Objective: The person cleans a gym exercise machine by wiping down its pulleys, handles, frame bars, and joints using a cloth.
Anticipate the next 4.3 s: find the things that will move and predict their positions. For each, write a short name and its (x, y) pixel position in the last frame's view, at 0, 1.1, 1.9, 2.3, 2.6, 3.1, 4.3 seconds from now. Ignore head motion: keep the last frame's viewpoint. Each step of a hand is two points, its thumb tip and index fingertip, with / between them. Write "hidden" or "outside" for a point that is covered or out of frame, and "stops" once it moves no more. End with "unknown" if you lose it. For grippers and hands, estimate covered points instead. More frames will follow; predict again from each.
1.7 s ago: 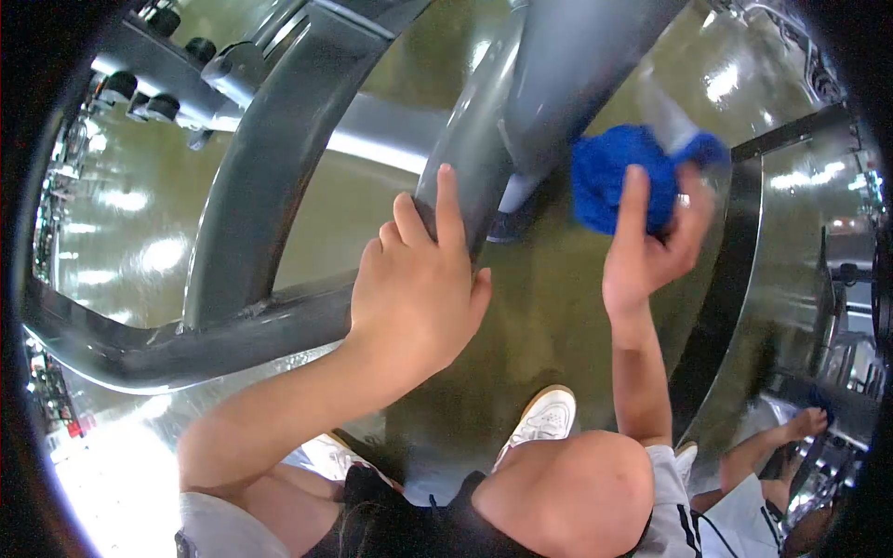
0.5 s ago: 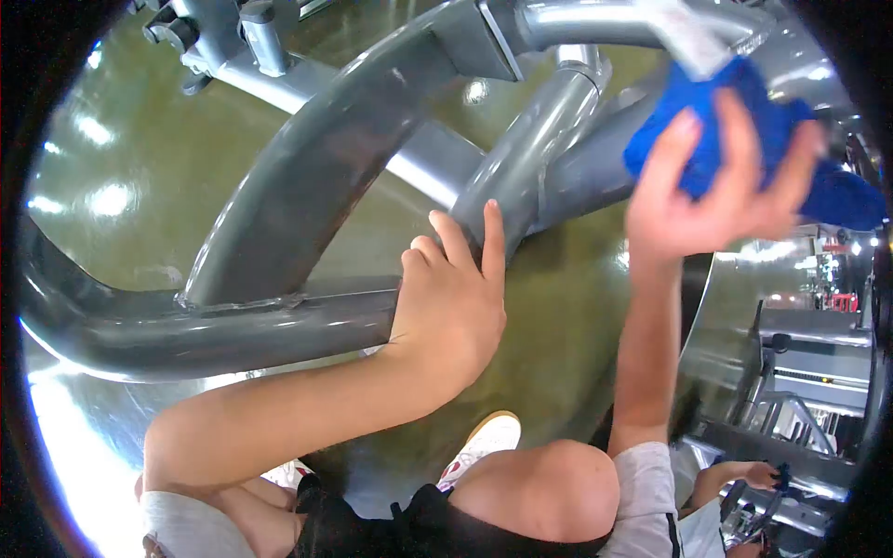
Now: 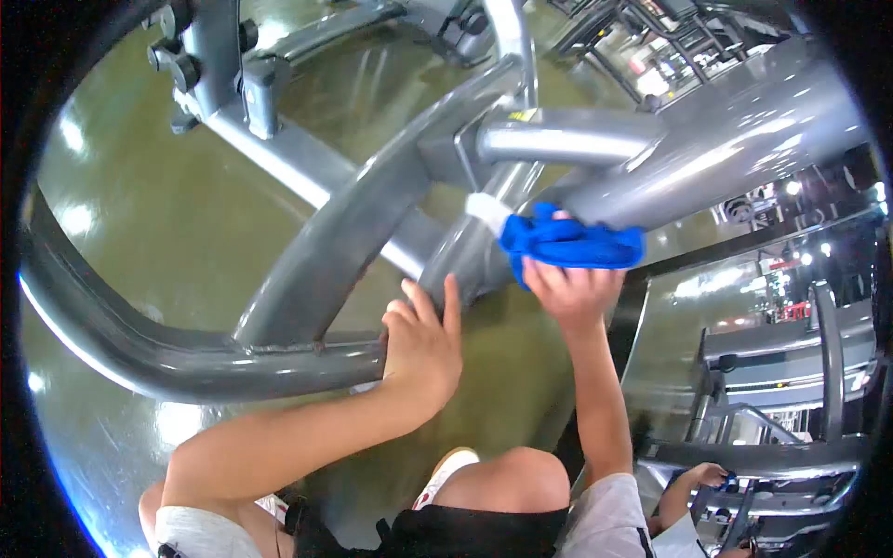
blue cleaning cloth: (569, 243) (536, 245) (631, 292) (580, 311) (503, 329) (533, 349) (770, 262)
left hand: (444, 346)/(439, 281) (519, 307)/(491, 234) (588, 271)/(584, 230) (582, 322)/(551, 264) (520, 377)/(507, 330) (554, 414)/(566, 400) (663, 340)/(632, 321)
right hand: (534, 252)/(534, 232) (528, 280)/(535, 236) (673, 286)/(680, 268) (599, 301)/(627, 277) (499, 310)/(521, 294) (518, 350)/(556, 329) (870, 312)/(852, 215)

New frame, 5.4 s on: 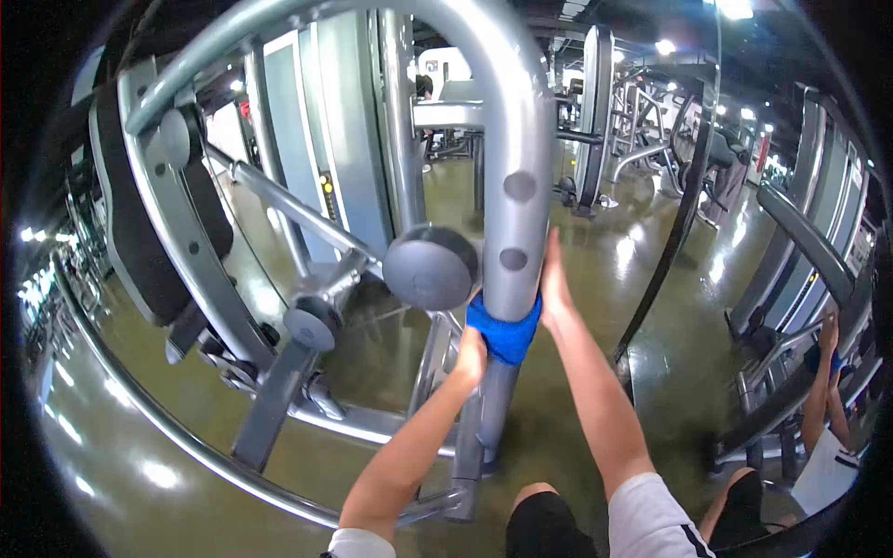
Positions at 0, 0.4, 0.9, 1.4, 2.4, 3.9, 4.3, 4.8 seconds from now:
blue cleaning cloth: (505, 332) (508, 326) (516, 213) (501, 38) (466, 104) (547, 146) (539, 115) (543, 124)
left hand: (474, 303)/(486, 292) (494, 308)/(470, 300) (465, 153)/(483, 176) (464, 109)/(468, 144) (278, 239)/(293, 242) (442, 183)/(449, 209) (570, 130)/(517, 147) (559, 125)/(500, 140)
right hand: (562, 229)/(516, 237) (554, 249)/(505, 267) (581, 144)/(536, 176) outside (550, 53)/(540, 60) (499, 88)/(471, 126) (552, 96)/(469, 109) (557, 127)/(469, 118)

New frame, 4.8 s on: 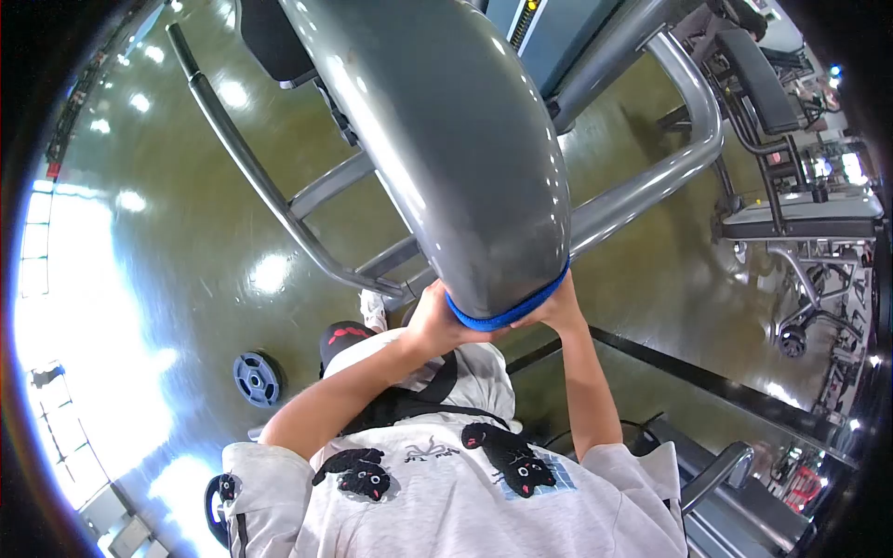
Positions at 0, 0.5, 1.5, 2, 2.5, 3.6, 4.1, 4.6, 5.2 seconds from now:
blue cleaning cloth: (511, 314) (505, 298) (484, 200) (526, 306) (523, 294) (502, 268) (511, 246) (463, 150) (408, 70)
left hand: (499, 332)/(486, 287) (522, 327)/(482, 256) (519, 250)/(440, 176) (507, 340)/(488, 272) (502, 347)/(511, 259) (518, 314)/(479, 213) (521, 287)/(457, 201) (473, 166)/(440, 134) (382, 46)/(418, 53)
right hand: (501, 330)/(529, 228) (512, 307)/(544, 209) (516, 158)/(554, 125) (522, 306)/(584, 273) (551, 283)/(575, 216) (544, 253)/(553, 179) (539, 247)/(553, 202) (482, 109)/(515, 50) (385, 2)/outside

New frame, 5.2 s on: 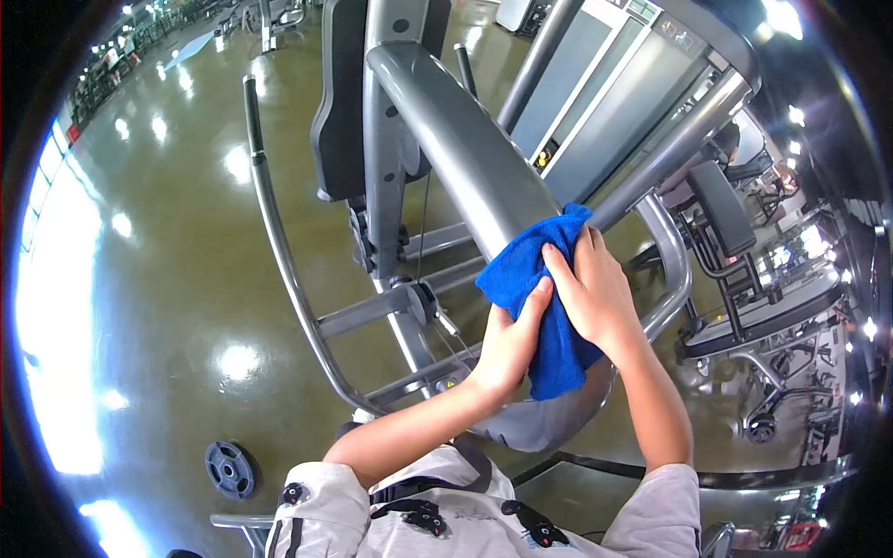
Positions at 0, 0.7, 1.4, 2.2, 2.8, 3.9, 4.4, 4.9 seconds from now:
blue cleaning cloth: (544, 293) (502, 215) (460, 149) (417, 87) (408, 64) (460, 179) (536, 307) (562, 320)
left hand: (543, 280)/(541, 273) (488, 189)/(488, 185) (447, 131)/(442, 126) (411, 82)/(383, 76) (391, 59)/(368, 65) (485, 223)/(466, 200) (564, 368)/(575, 285) (584, 385)/(596, 318)
right hand: (548, 245)/(573, 231) (490, 161)/(534, 160) (445, 104)/(487, 105) (404, 63)/(433, 54) (405, 44)/(437, 51) (442, 175)/(444, 117) (568, 347)/(592, 295) (576, 376)/(616, 324)

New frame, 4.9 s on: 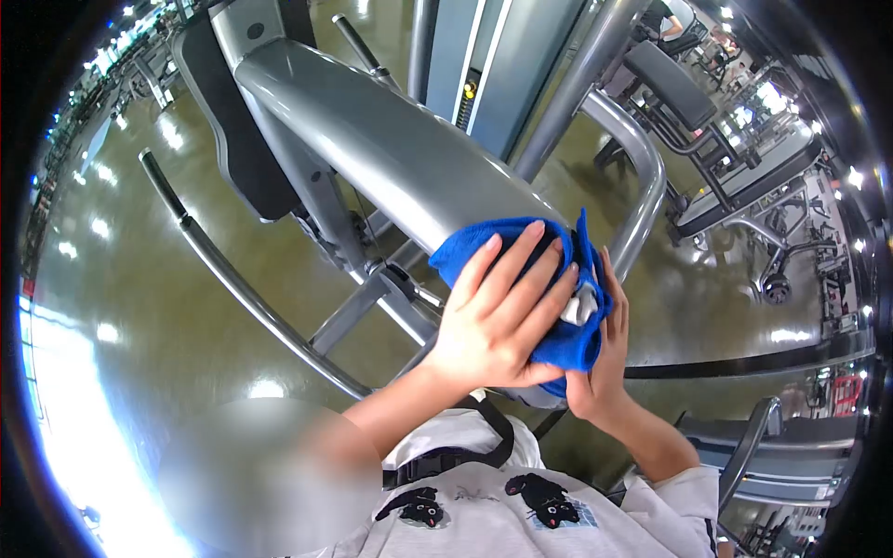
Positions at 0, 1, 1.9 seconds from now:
blue cleaning cloth: (530, 286) (374, 100) (347, 110)
left hand: (577, 354)/(569, 273) (361, 92)/(351, 61) (327, 113)/(314, 78)
right hand: (567, 342)/(595, 269) (387, 97)/(399, 99) (370, 96)/(389, 84)

